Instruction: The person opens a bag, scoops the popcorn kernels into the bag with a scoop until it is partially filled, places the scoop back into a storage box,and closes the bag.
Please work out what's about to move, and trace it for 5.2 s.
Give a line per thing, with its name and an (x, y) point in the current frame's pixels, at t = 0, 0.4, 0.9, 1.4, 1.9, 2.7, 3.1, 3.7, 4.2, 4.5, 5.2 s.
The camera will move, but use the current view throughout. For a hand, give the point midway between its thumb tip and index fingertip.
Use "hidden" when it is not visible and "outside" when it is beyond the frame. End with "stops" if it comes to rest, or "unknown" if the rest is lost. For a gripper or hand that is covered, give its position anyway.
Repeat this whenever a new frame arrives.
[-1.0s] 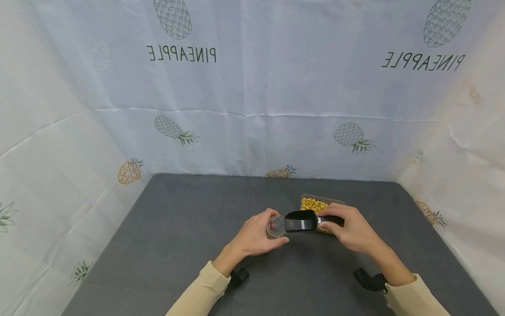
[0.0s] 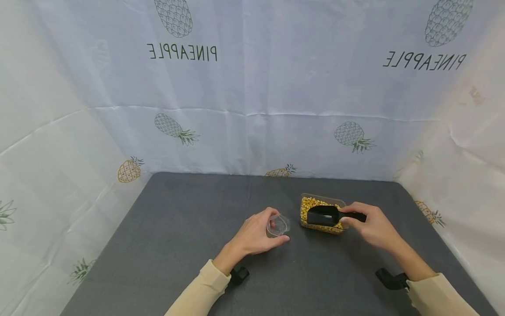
black plastic scoop: (330, 215) (337, 214) (345, 211) (346, 209) (344, 206) (337, 206) (332, 206) (328, 206) (329, 207) (332, 208) (339, 210)
right hand: (342, 218) (351, 217) (358, 214) (359, 212) (356, 207) (347, 208) (340, 209) (334, 210) (337, 210) (341, 210) (351, 213)

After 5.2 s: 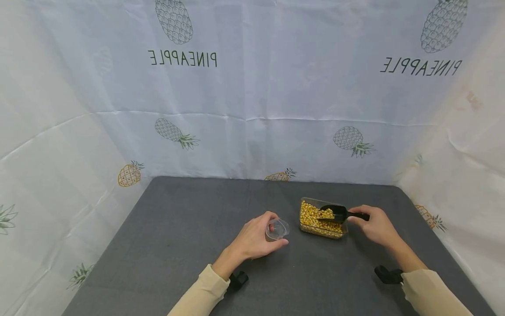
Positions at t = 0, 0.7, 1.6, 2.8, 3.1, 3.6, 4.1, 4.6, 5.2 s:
black plastic scoop: (339, 214) (338, 214) (321, 217) (304, 222) (300, 223) (296, 223) (292, 224) (292, 223) (299, 224)
right hand: (350, 217) (351, 218) (333, 218) (315, 224) (311, 224) (307, 225) (302, 225) (301, 226) (309, 225)

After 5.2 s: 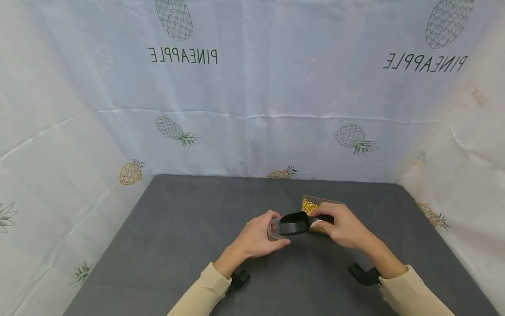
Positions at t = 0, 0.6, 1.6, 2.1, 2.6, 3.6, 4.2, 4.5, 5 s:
black plastic scoop: (300, 222) (311, 221) (337, 218) (344, 219) (345, 220) (337, 221) (330, 219) stops
right hand: (311, 224) (323, 223) (350, 220) (357, 221) (358, 222) (347, 223) (337, 222) stops

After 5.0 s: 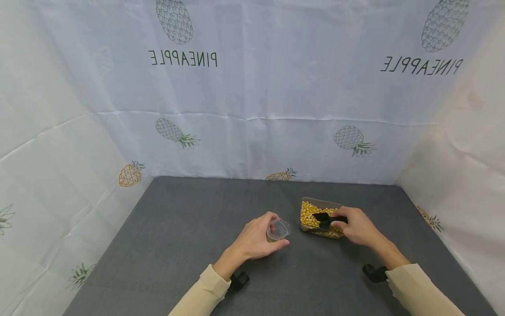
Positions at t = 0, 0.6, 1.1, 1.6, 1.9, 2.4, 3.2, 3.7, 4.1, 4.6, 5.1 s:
black plastic scoop: (326, 220) (327, 219) (331, 219) (335, 220) (338, 220) (338, 218) (326, 217) (315, 221) (306, 223) (298, 224) (295, 224)
right hand: (333, 223) (334, 221) (340, 220) (346, 223) (349, 223) (350, 220) (339, 219) (327, 223) (318, 225) (309, 226) (306, 225)

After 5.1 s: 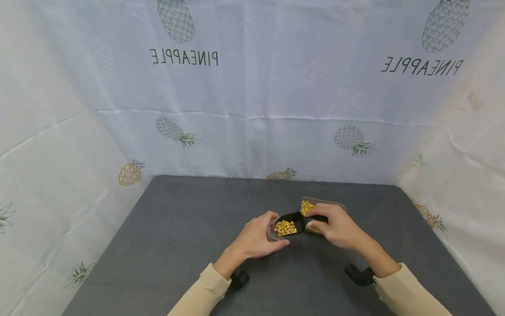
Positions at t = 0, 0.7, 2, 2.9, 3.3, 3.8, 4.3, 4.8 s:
black plastic scoop: (295, 223) (292, 222) (304, 224) (326, 219) (335, 218) (345, 219) stops
right hand: (306, 224) (303, 223) (316, 225) (339, 220) (348, 220) (358, 221) stops

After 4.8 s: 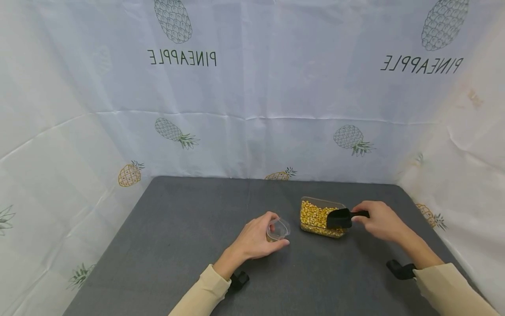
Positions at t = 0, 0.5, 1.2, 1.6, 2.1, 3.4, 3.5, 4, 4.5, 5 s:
black plastic scoop: (343, 218) (338, 219) (330, 220) (328, 220) (327, 219) (332, 217) (332, 216) (333, 214) (330, 212) (324, 212)
right hand: (354, 219) (348, 222) (338, 222) (336, 223) (335, 223) (342, 220) (343, 220) (346, 218) (343, 215) (337, 215)

